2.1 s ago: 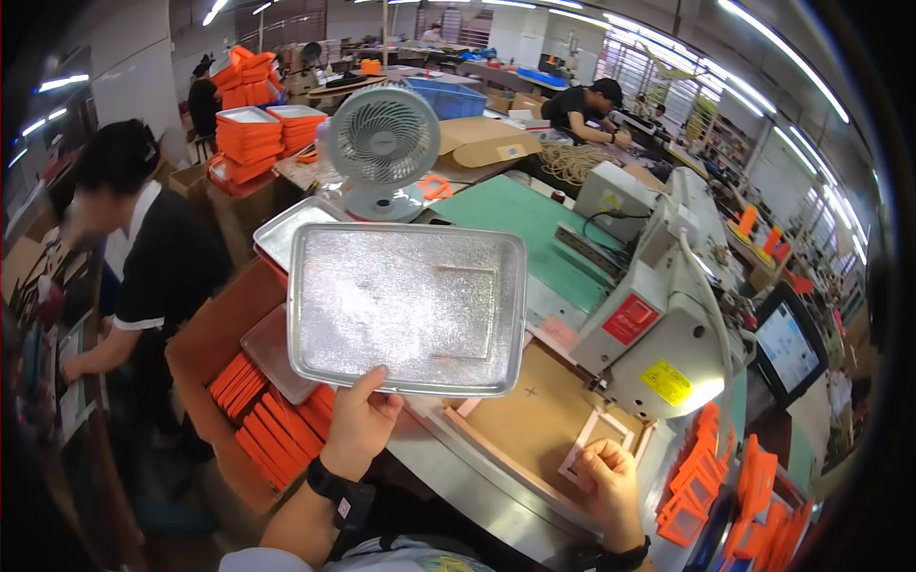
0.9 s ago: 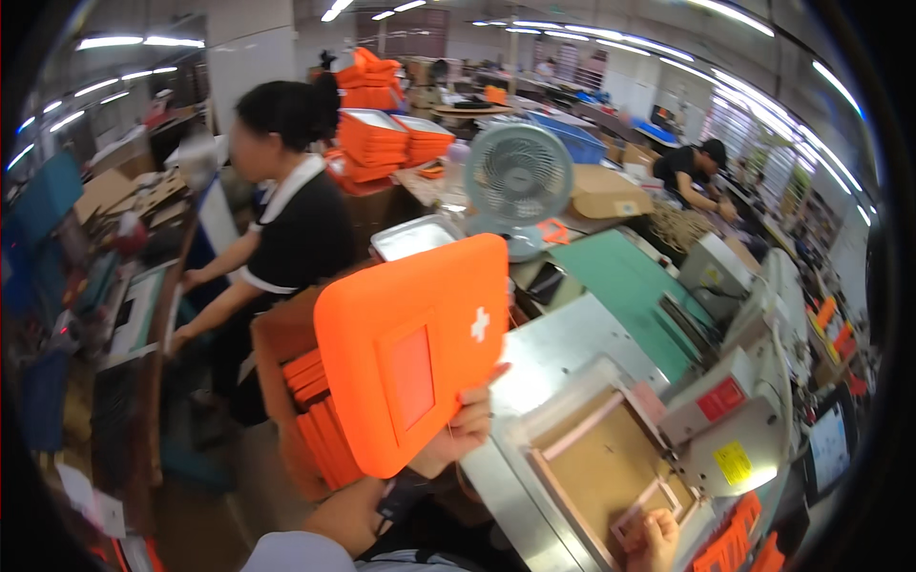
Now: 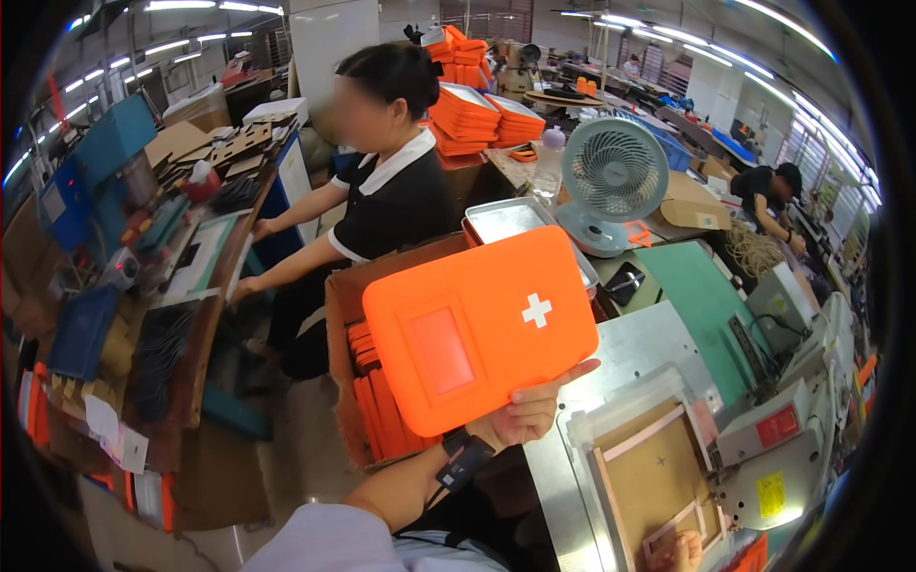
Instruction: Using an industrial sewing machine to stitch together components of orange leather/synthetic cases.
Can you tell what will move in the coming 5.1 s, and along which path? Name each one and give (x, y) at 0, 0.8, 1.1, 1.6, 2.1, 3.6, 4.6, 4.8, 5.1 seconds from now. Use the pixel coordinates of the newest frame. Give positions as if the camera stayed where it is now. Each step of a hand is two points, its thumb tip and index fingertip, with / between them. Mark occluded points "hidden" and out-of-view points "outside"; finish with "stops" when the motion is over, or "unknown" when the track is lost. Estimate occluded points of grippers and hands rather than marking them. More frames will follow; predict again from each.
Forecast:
orange first-aid case shell with silver lining: (481, 329) (484, 332) (481, 336) (480, 336) (479, 338) (456, 334) stops
left hand: (550, 365)/(597, 369) (554, 362)/(599, 368) (558, 366)/(599, 370) (551, 369)/(590, 371) (547, 359)/(581, 360) (431, 338)/(420, 324) (623, 549)/(667, 536) (636, 555)/(654, 555) (659, 533)/(634, 536)
right hand: (683, 541)/(678, 540) (687, 536)/(679, 542) (691, 533)/(678, 547) (688, 537)/(679, 536) (687, 538)/(678, 541) (683, 545)/(682, 539) (625, 552)/(633, 545) (639, 560)/(649, 553) (657, 566)/(671, 549)

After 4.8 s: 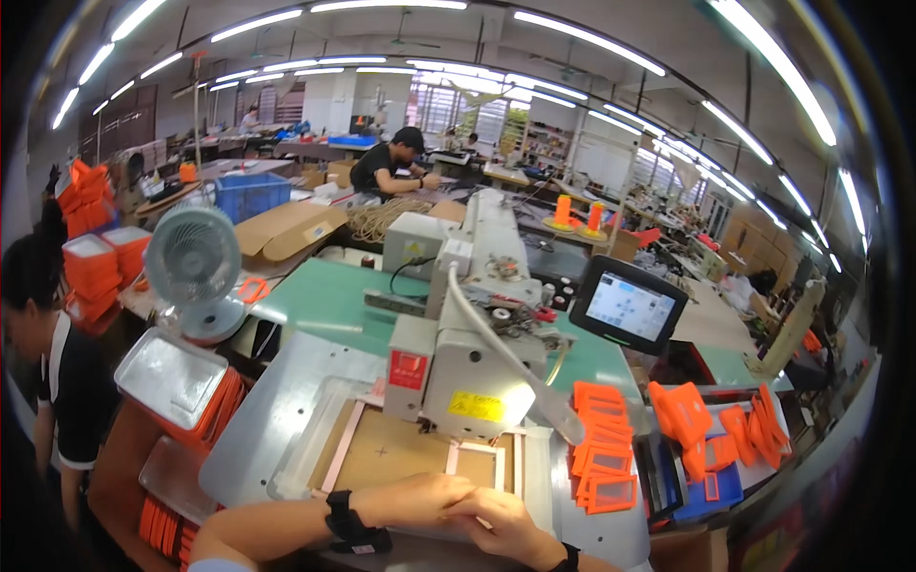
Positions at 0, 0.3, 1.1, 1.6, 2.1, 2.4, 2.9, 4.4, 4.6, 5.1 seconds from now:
orange rectangular window frame: (611, 493) (611, 493) (611, 493) (611, 493) (611, 493) (611, 493) (607, 491) (503, 472) (478, 478) (473, 480)
left hand: (459, 514)/(476, 500) (451, 490)/(439, 506) (435, 494)/(413, 511) (437, 491)/(414, 509) (424, 464)/(409, 487) (384, 424)/(388, 443) (363, 404)/(373, 402) (417, 478)/(434, 470) (420, 485)/(441, 475) (435, 495)/(455, 475)
right hand: (456, 521)/(452, 513) (469, 516)/(460, 499) (598, 445)/(598, 438) (545, 388)/(547, 382) (524, 397)/(510, 396) (608, 457)/(612, 444) (614, 502)/(634, 473) (527, 460)/(524, 450) (490, 454)/(490, 443) (483, 459)/(487, 457)

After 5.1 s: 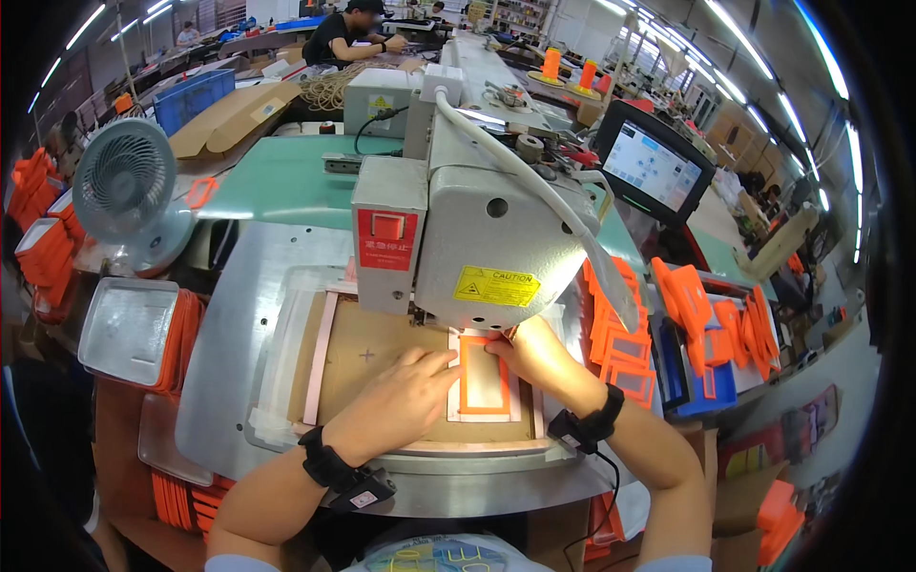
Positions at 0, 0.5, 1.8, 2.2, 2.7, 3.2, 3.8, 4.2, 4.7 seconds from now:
orange first-aid case shell with silver lining: (633, 508) (633, 508) (633, 508) (633, 508) (633, 508) (622, 484) (745, 464) (712, 449) (501, 467)
left hand: (441, 400)/(462, 373) (462, 404)/(471, 362) (461, 435)/(481, 400) (453, 427)/(469, 393) (433, 413)/(448, 380) (429, 393)/(440, 372) (438, 403)/(456, 388) (591, 530)/(628, 427) (398, 532)/(415, 517)
right hand: (489, 346)/(493, 343) (520, 368)/(512, 347) (510, 402)/(506, 346) (504, 403)/(500, 362) (683, 465)/(687, 448) (604, 524)/(607, 525) (724, 522)/(728, 507) (683, 485)/(681, 468) (711, 456)/(674, 420)

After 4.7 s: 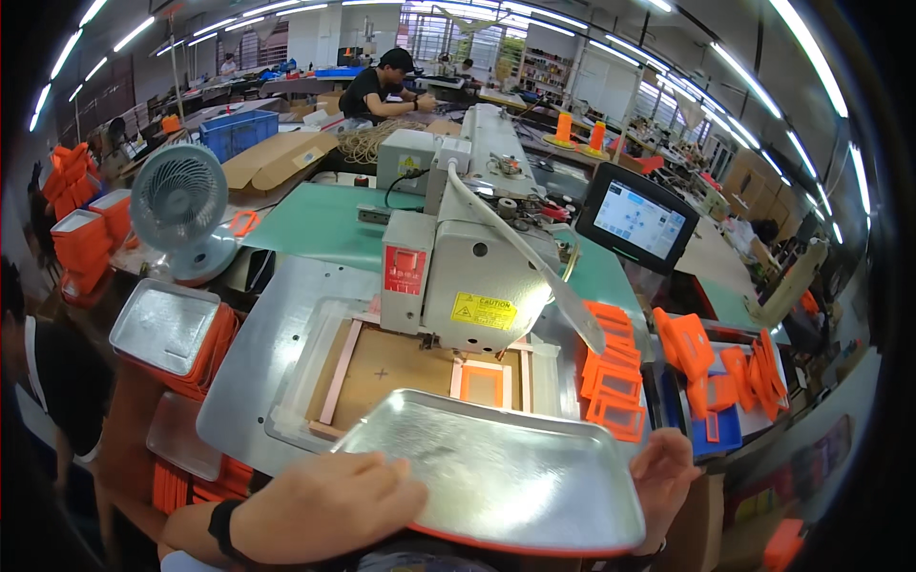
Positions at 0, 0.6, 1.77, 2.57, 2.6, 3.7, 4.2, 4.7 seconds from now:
orange first-aid case shell with silver lining: (490, 473) (443, 398) (438, 399) (432, 398) (431, 398) (433, 394) (426, 401) (429, 409)
left hand: (390, 507)/(407, 490) (366, 415)/(370, 410) (387, 446)/(391, 437) (427, 429)/(446, 385) (429, 432)/(448, 386) (422, 463)/(445, 408) (444, 465)/(461, 415) (450, 466)/(470, 422)
right hand: (689, 474)/(653, 442) (537, 452)/(538, 430) (520, 475)/(518, 449) (514, 476)/(514, 447) (513, 476)/(514, 448) (511, 442)/(522, 411) (525, 456)/(532, 396) (531, 460)/(534, 387)

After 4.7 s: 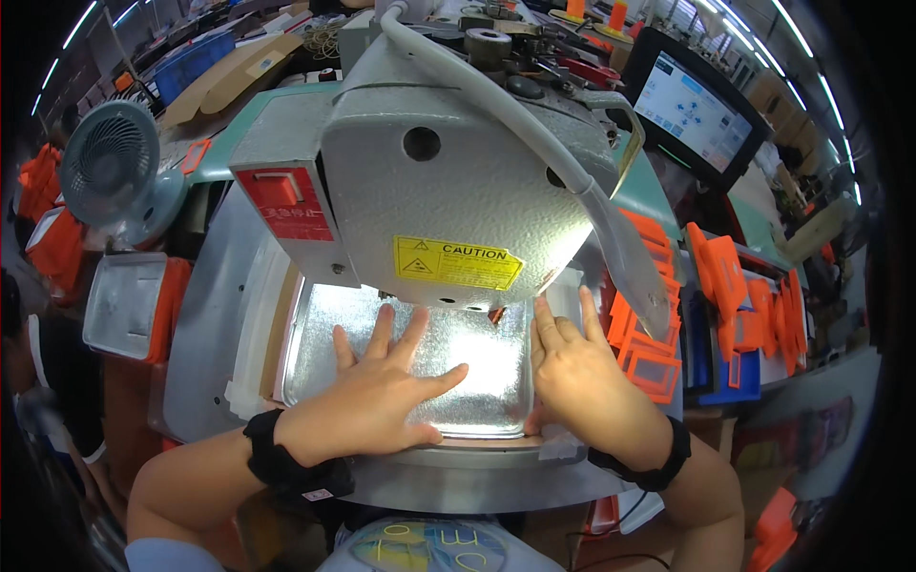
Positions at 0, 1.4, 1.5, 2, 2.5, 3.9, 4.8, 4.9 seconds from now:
orange first-aid case shell with silver lining: (411, 356) (405, 355) (405, 354) (385, 346) (375, 327) (416, 322) (418, 342) (416, 342)
left hand: (436, 440)/(461, 378) (433, 436)/(462, 373) (434, 437)/(462, 373) (411, 436)/(443, 372) (395, 411)/(429, 349) (442, 350)/(440, 309) (441, 412)/(429, 325) (434, 407)/(424, 327)
right hand: (538, 422)/(544, 328) (534, 422)/(541, 323) (534, 421)/(541, 322) (514, 421)/(519, 317) (503, 407)/(513, 324) (531, 317)/(505, 241) (530, 413)/(540, 311) (526, 410)/(544, 314)

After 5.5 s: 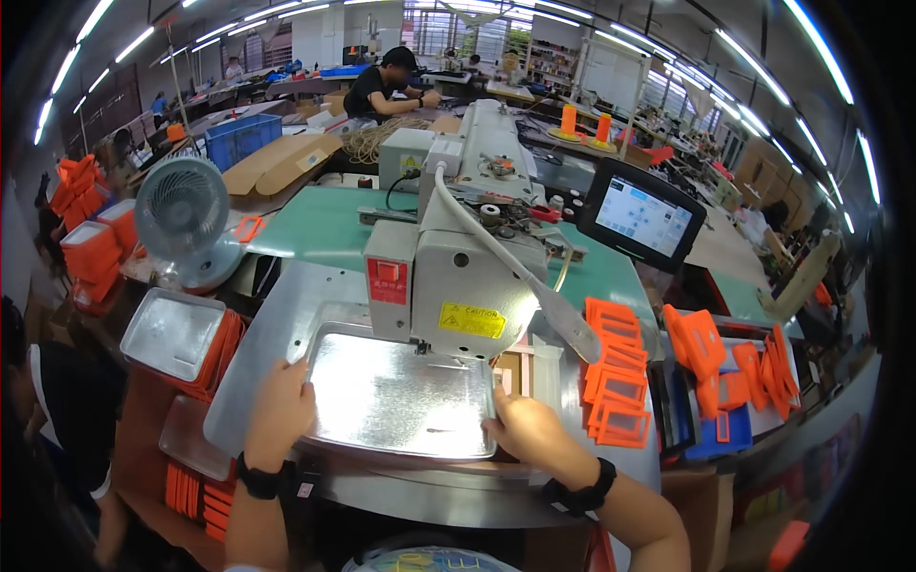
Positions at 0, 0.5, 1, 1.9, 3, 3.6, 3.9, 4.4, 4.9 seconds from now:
orange first-aid case shell with silver lining: (401, 399) (317, 392) (185, 365) (249, 359) (191, 424) (192, 429) (197, 430) (146, 456) (192, 466)
orange rectangular window frame: hidden hidden hidden hidden (201, 466) (197, 473) (206, 472) (174, 490) hidden
left hand: (305, 388)/(305, 362) (309, 442)/(304, 427) (208, 442)/(216, 416) (259, 416)/(258, 414) (238, 404)/(273, 370) (239, 411)/(274, 375) (245, 409)/(278, 373) (181, 439)/(204, 407) (161, 473)/(152, 478)
right hand: (487, 423)/(500, 404) (423, 435)/(421, 417) (431, 455)/(419, 443) (489, 388)/(496, 394) (493, 387)/(498, 397) (490, 384)/(497, 401) (485, 387)/(488, 395) (485, 385)/(480, 378) (490, 383)/(497, 398)

